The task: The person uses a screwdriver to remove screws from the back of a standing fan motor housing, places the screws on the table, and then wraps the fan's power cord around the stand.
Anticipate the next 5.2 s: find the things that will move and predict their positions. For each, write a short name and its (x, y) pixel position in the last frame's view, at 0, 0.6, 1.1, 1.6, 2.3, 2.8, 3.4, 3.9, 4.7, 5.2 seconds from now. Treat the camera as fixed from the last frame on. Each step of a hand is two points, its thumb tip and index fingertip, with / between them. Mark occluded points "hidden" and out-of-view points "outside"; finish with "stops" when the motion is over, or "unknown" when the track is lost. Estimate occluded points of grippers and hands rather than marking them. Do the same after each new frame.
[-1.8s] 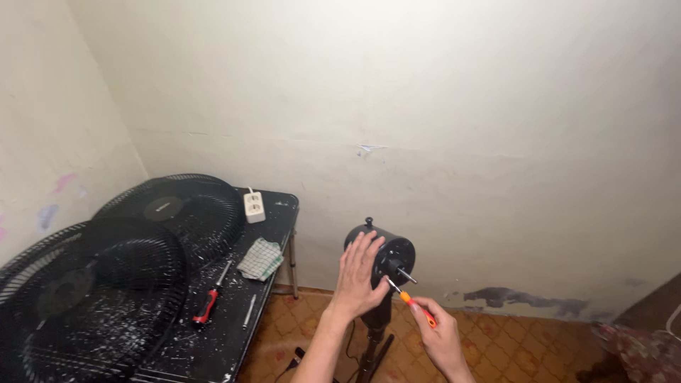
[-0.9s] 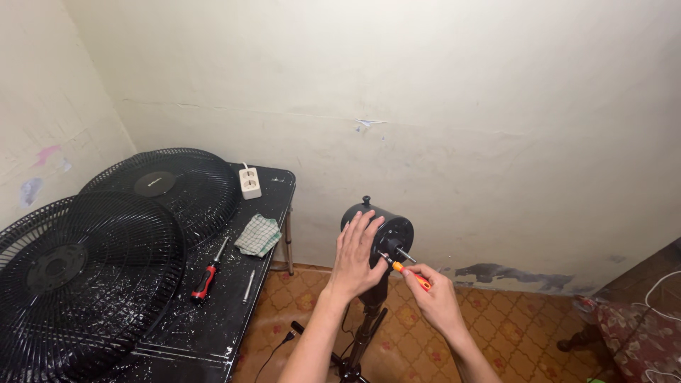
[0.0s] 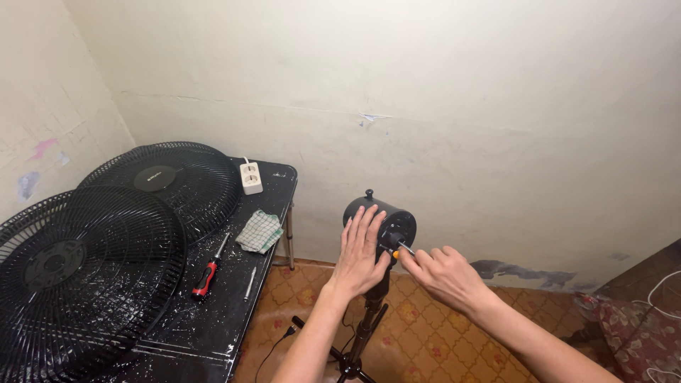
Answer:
left hand: (385, 253)/(381, 212) (392, 253)/(395, 243) (387, 253)/(393, 238) (388, 249)/(391, 239) (387, 252)/(388, 239) (388, 253)/(388, 238) (391, 257)/(390, 228) (376, 243)/(350, 201) (381, 244)/(353, 204) (388, 275)/(335, 229)
right hand: (421, 267)/(408, 248) (411, 264)/(425, 255) (399, 263)/(412, 268) (409, 261)/(417, 261) (412, 273)/(408, 254) (415, 264)/(417, 265) (414, 260)/(418, 250) (408, 261)/(407, 246) (413, 264)/(421, 247) (413, 257)/(416, 245)

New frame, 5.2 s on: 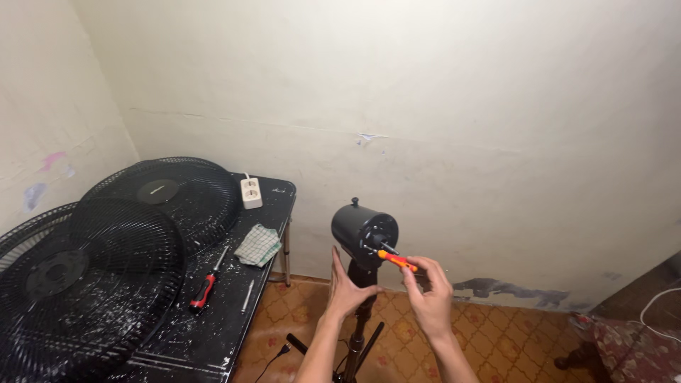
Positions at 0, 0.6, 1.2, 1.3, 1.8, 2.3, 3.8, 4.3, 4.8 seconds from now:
red and yellow screwdriver: (392, 259) (399, 263) (397, 266) (395, 265) (397, 261) (394, 262) (400, 262) (392, 266) (397, 276)
black standing fan motor housing: (365, 233) (356, 242) (354, 242) (353, 242) (356, 242) (355, 241) (353, 241) (339, 264) (339, 264)
left hand: (382, 289)/(331, 243) (375, 288)/(347, 270) (378, 281)/(324, 259) (372, 276)/(321, 250) (371, 263)/(358, 221) (372, 261)/(357, 221) (385, 264)/(385, 256) (374, 277)/(385, 281) (385, 270)/(384, 266)
right hand: (406, 271)/(409, 259) (414, 272)/(415, 258) (416, 279)/(420, 266) (415, 277)/(418, 263) (417, 262)/(413, 257) (402, 270)/(407, 265) (421, 257)/(427, 278) (414, 277)/(408, 262) (419, 280)/(418, 270)

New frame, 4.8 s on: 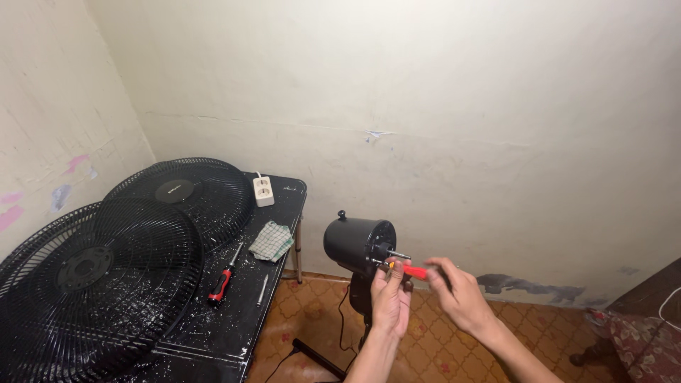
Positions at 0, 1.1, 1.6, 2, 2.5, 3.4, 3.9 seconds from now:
red and yellow screwdriver: (408, 269) (401, 276) (400, 288) stops
small silver screw: (372, 261) (372, 261) (372, 261) (372, 261) (365, 279) stops
left hand: (396, 264)/(395, 260) (392, 278)/(394, 269) (395, 289)/(402, 288) (391, 289)/(398, 279) (365, 282)/(370, 272) (361, 276)/(368, 270) (364, 274)/(368, 266)
right hand: (430, 273)/(428, 263) (422, 281)/(418, 276) (420, 308)/(410, 289) (424, 294)/(422, 287) (418, 307)/(416, 293) (415, 295)/(412, 282) (413, 299)/(413, 284)

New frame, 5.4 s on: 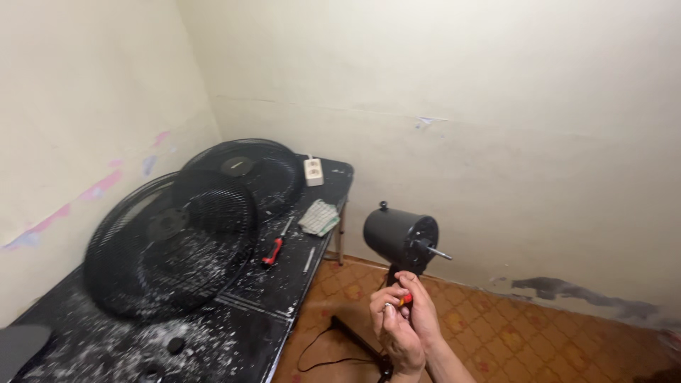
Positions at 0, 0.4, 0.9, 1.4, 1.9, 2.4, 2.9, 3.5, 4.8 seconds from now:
red and yellow screwdriver: (404, 300) (349, 314) (288, 309) (268, 314) (270, 303) (263, 305) stops
small silver screw: (387, 304) (335, 318) (259, 302) (228, 318) (198, 352) (201, 357) (193, 356) (208, 339) (207, 356)
left hand: (389, 308)/(397, 301) (336, 319)/(342, 310) (257, 305)/(262, 292) (229, 322)/(228, 313) (201, 354)/(195, 352) (207, 358)/(196, 360) (199, 361)/(191, 360) (192, 363)/(182, 344) outside/(161, 322)
right hand: (404, 278)/(398, 277) (346, 296)/(335, 301) (300, 308)/(294, 316) (271, 320)/(268, 311) (270, 309)/(272, 299) (259, 312)/(261, 298) (201, 357)/(203, 348) (214, 337)/(211, 340) (215, 352)/(213, 353)

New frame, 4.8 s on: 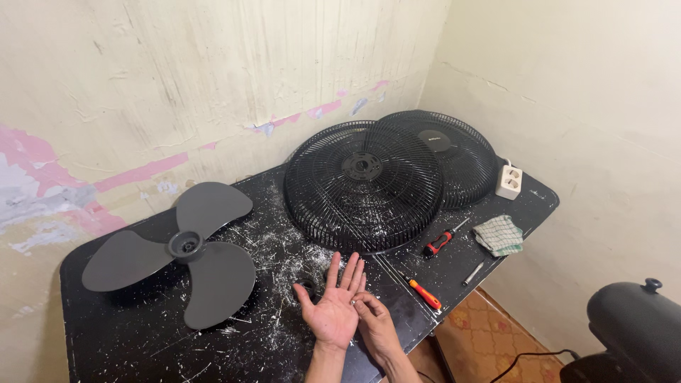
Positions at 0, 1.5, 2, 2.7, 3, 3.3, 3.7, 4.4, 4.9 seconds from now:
red and yellow screwdriver: (419, 289) (419, 289) (419, 289) (419, 289) (419, 289) (419, 289) (424, 293) (441, 293) (552, 343)
left hand: (292, 284)/(340, 252) (284, 271)/(290, 265) (284, 272)/(291, 266) (283, 272)/(289, 267) (278, 273)/(282, 266) (314, 278)/(314, 272) (425, 293)/(438, 277) (448, 297)/(448, 291) outside
right hand: (359, 302)/(355, 301) (349, 290)/(352, 284) (349, 291)/(351, 283) (356, 291)/(358, 278) (418, 311)/(417, 303) (481, 334)/(484, 327) (548, 376)/(549, 370) outside outside

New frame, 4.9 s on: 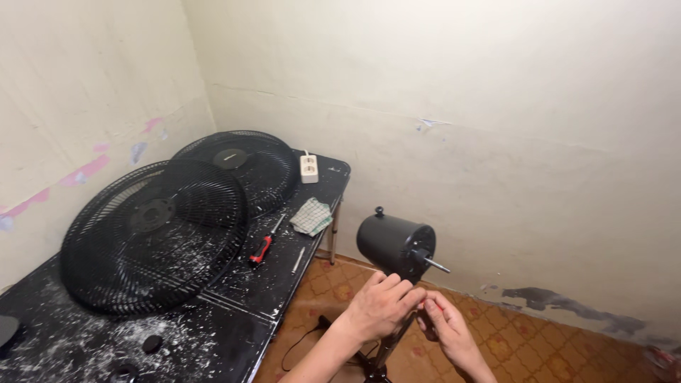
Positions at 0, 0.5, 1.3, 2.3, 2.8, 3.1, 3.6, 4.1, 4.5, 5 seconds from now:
red and yellow screwdriver: (358, 283) (460, 273) (451, 263) (448, 261) (443, 256) (443, 254) (446, 256) stops
left hand: (414, 308)/(422, 292) (434, 267)/(428, 221) (418, 249)/(424, 222) (416, 250)/(421, 224) (419, 256)/(429, 243) (424, 253)/(429, 246) (423, 252)/(423, 226) (413, 251)/(415, 210) stops
right hand: (429, 301)/(416, 303) (481, 280)/(462, 273) (470, 264)/(455, 263) (450, 263)/(454, 265) (453, 270)/(447, 242) (460, 255)/(457, 232) (473, 253)/(473, 272) (459, 266)/(459, 256) (476, 259)/(483, 254) (472, 271)/(481, 253)

